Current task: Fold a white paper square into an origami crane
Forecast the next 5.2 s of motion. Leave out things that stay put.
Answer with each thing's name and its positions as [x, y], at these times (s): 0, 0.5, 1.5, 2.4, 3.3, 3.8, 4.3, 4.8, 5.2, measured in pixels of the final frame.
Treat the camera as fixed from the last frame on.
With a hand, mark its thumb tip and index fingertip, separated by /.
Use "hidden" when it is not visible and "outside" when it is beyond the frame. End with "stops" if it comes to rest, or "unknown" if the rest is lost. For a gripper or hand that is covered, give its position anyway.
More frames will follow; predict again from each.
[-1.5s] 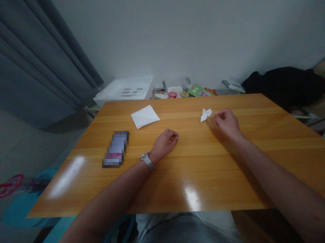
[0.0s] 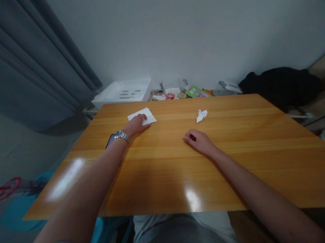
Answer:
white paper square with a perforated edge: [142, 117] [142, 117] [142, 115] [166, 129] [176, 143] [178, 145] [178, 145] [178, 145] [176, 141]
left hand: [150, 125]/[147, 120] [148, 123]/[147, 120] [147, 123]/[147, 124] [168, 137]/[169, 136] [175, 143]/[172, 132] [176, 146]/[176, 134] [178, 147]/[173, 133] [179, 162]/[179, 141] [176, 148]/[177, 142]
right hand: [185, 138]/[189, 141] [186, 138]/[189, 141] [185, 137]/[189, 140] [188, 132]/[190, 136] [182, 143]/[179, 134] [178, 147]/[175, 134] [184, 143]/[181, 131] [185, 142]/[181, 131] [185, 154]/[180, 146]

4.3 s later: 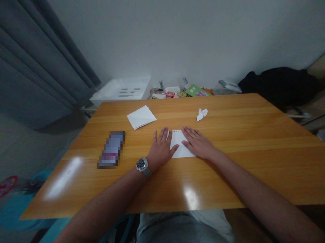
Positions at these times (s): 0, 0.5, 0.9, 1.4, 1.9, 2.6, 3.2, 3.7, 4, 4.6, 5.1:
left hand: [178, 146]/[173, 132] [180, 161]/[179, 140] [176, 147]/[177, 141] [176, 141]/[175, 137] [176, 143]/[175, 134] [176, 143]/[176, 138] [174, 141]/[175, 135] [172, 137]/[172, 133] stops
right hand: [183, 142]/[181, 130] [185, 141]/[181, 130] [185, 153]/[181, 145] [185, 142]/[184, 139] [185, 141]/[182, 137] [185, 141]/[185, 138] [186, 141]/[185, 138] [186, 138]/[187, 135] stops

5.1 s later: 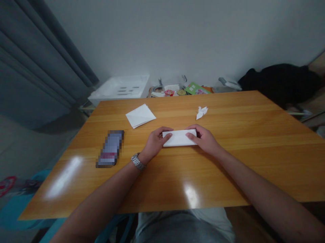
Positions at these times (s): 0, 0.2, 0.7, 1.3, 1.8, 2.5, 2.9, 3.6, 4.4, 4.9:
white paper square with a perforated edge: [179, 138] [179, 138] [179, 138] [179, 138] [179, 140] [184, 150] [184, 150] [185, 142] [186, 139] [186, 139]
left hand: [172, 134]/[172, 131] [172, 134]/[172, 132] [172, 134]/[173, 131] [172, 134]/[172, 132] [172, 135]/[172, 133] [179, 143]/[181, 141] [178, 142]/[179, 137] [178, 138]/[178, 139] [175, 134]/[177, 137] [173, 132]/[177, 137]
right hand: [187, 134]/[187, 131] [187, 134]/[187, 131] [187, 134]/[187, 131] [187, 134]/[186, 131] [187, 136]/[187, 133] [183, 143]/[182, 145] [183, 143]/[182, 146] [186, 135]/[185, 139] [188, 133]/[186, 136] [188, 132]/[186, 135]

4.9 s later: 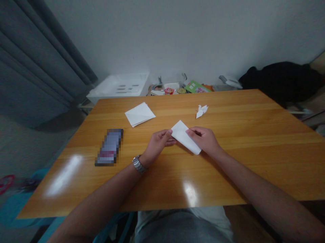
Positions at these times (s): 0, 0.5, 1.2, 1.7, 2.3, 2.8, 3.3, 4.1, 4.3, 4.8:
white paper square with a perforated edge: [186, 138] [182, 138] [183, 142] [183, 139] [183, 138] [184, 136] [184, 136] [185, 132] stops
left hand: [173, 131]/[176, 136] [175, 133]/[175, 136] [175, 133]/[173, 140] [175, 134]/[176, 137] [177, 136]/[176, 140] [180, 139]/[180, 142] [179, 139]/[178, 142] [182, 141]/[181, 145] stops
right hand: [187, 131]/[186, 134] [186, 132]/[184, 136] [183, 136]/[183, 140] [185, 134]/[184, 138] [185, 134]/[184, 138] [188, 131]/[186, 134] [187, 131]/[186, 134] [190, 128]/[188, 132] stops

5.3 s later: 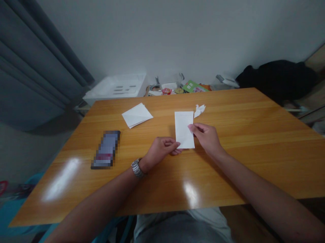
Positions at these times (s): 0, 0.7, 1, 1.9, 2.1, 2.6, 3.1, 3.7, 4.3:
white paper square with a perforated edge: [184, 130] [186, 141] [178, 133] [173, 129] [174, 129] [173, 129] [173, 129] [172, 129] [174, 133]
left hand: [182, 143]/[180, 148] [179, 155]/[185, 145] [177, 151]/[180, 139] [173, 144]/[173, 135] [173, 145]/[173, 135] [172, 146]/[173, 135] [166, 144]/[161, 135] [177, 148]/[175, 135] [176, 145]/[173, 140]
right hand: [190, 126]/[188, 130] [186, 134]/[185, 136] [189, 130]/[186, 127] [176, 145]/[174, 134] [178, 145]/[175, 134] [187, 147]/[184, 134] [186, 147]/[185, 134] [187, 142]/[184, 135] [189, 137]/[183, 135]

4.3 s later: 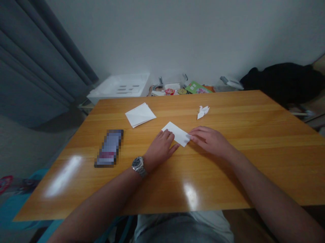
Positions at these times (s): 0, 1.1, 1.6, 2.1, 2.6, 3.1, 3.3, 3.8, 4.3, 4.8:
white paper square with a perforated edge: [177, 134] [178, 138] [177, 137] [177, 137] [178, 136] [180, 139] stops
left hand: [179, 145]/[176, 141] [175, 151]/[170, 130] [179, 156]/[176, 141] [177, 150]/[176, 142] [175, 146]/[177, 140] [177, 145]/[178, 146] [177, 143]/[179, 138] [176, 142]/[175, 132] [176, 142]/[174, 136] [175, 138]/[176, 134]
right hand: [192, 138]/[187, 135] [188, 147]/[182, 143] [189, 148]/[182, 144] [187, 150]/[181, 144] [187, 143]/[183, 144] [187, 140]/[186, 142] [186, 138]/[186, 140] [185, 138]/[183, 137] stops

